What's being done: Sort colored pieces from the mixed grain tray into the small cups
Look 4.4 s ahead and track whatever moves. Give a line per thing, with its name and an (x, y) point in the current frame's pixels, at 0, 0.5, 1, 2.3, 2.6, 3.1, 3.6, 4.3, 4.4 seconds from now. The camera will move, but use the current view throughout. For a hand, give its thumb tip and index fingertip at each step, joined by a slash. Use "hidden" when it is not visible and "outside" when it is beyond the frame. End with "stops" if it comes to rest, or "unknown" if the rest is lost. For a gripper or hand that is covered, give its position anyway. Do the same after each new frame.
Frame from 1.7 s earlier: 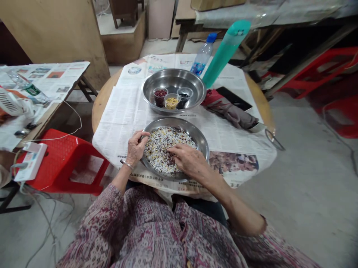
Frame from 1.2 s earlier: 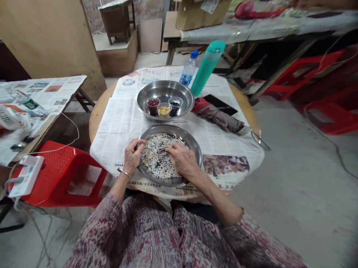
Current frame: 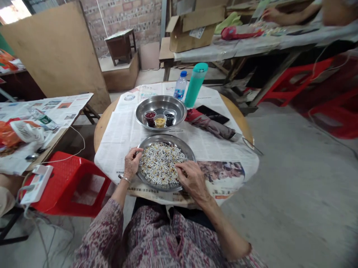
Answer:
left hand: (141, 153)/(143, 151) (141, 153)/(143, 152) (141, 153)/(144, 152) (155, 163)/(156, 163) (154, 162)/(156, 164) (155, 161)/(154, 165) (152, 158)/(154, 160) stops
right hand: (178, 168)/(174, 168) (181, 168)/(179, 171) (181, 168)/(178, 170) (179, 180)/(175, 174) stops

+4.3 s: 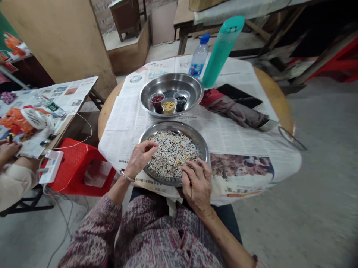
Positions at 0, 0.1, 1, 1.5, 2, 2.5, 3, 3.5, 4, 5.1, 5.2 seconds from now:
left hand: (156, 149)/(158, 148) (155, 151)/(157, 151) (153, 148)/(155, 149) (158, 150)/(160, 151) (162, 151)/(163, 151) (161, 147)/(163, 149) (165, 161)/(167, 160) (168, 164)/(171, 161) (169, 164)/(170, 163) (161, 142)/(165, 141) (162, 142)/(166, 141)

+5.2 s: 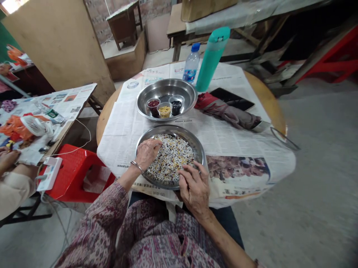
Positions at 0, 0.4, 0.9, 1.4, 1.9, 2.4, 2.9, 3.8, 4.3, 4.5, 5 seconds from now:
small handful of red beans: hidden hidden (149, 152) (154, 153) (160, 153) (156, 138) hidden hidden hidden hidden hidden
left hand: (160, 145)/(163, 144) (159, 146)/(163, 146) (151, 144)/(152, 142) (153, 150)/(154, 146) (157, 146)/(162, 140) (151, 126)/(156, 127) (161, 85)/(173, 96) (167, 88)/(177, 93) (163, 85)/(175, 86) (160, 84)/(174, 84) (183, 121)/(184, 118)

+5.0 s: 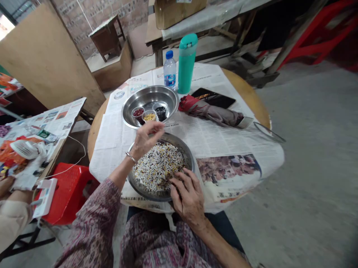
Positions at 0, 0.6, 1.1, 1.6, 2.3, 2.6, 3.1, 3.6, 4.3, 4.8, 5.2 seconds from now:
left hand: (164, 131)/(166, 127) (164, 169)/(166, 169) (138, 156)/(141, 147) (135, 152)/(138, 142) stops
right hand: (173, 186)/(169, 181) (174, 187)/(174, 187) (175, 188)/(171, 185) (174, 188)/(170, 184) (165, 156)/(168, 152) (158, 160)/(156, 159) (153, 170)/(150, 168) (154, 164)/(151, 163) (155, 172)/(152, 168) (154, 179)/(150, 180) (152, 182)/(147, 186)

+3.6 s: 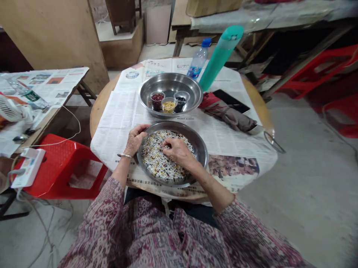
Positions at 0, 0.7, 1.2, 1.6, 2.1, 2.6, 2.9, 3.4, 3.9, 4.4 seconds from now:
right hand: (165, 150)/(161, 150) (168, 158)/(164, 154) (166, 165)/(161, 165) (162, 167)/(155, 170) (151, 160)/(149, 161) (176, 164)/(174, 156) (166, 160)/(161, 160) (160, 142)/(157, 143) (158, 162)/(155, 159) (150, 161)/(146, 158)

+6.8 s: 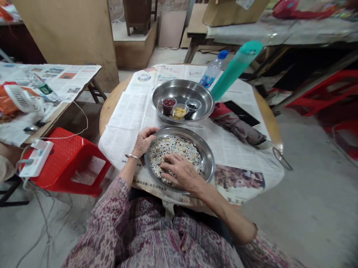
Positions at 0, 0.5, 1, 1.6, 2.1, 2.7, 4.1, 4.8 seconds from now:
left hand: (155, 138)/(159, 131) (166, 152)/(170, 147) (183, 159)/(183, 159) (188, 169)/(190, 169) (170, 146)/(173, 146) (186, 175)/(187, 176) (182, 144)/(181, 147) (184, 145)/(181, 144)
right hand: (164, 170)/(163, 168) (193, 171)/(190, 169) (195, 175)/(190, 170) (196, 177)/(195, 166) (196, 176)/(197, 164) (197, 177)/(202, 163) (196, 176)/(199, 163) (196, 176)/(198, 163)

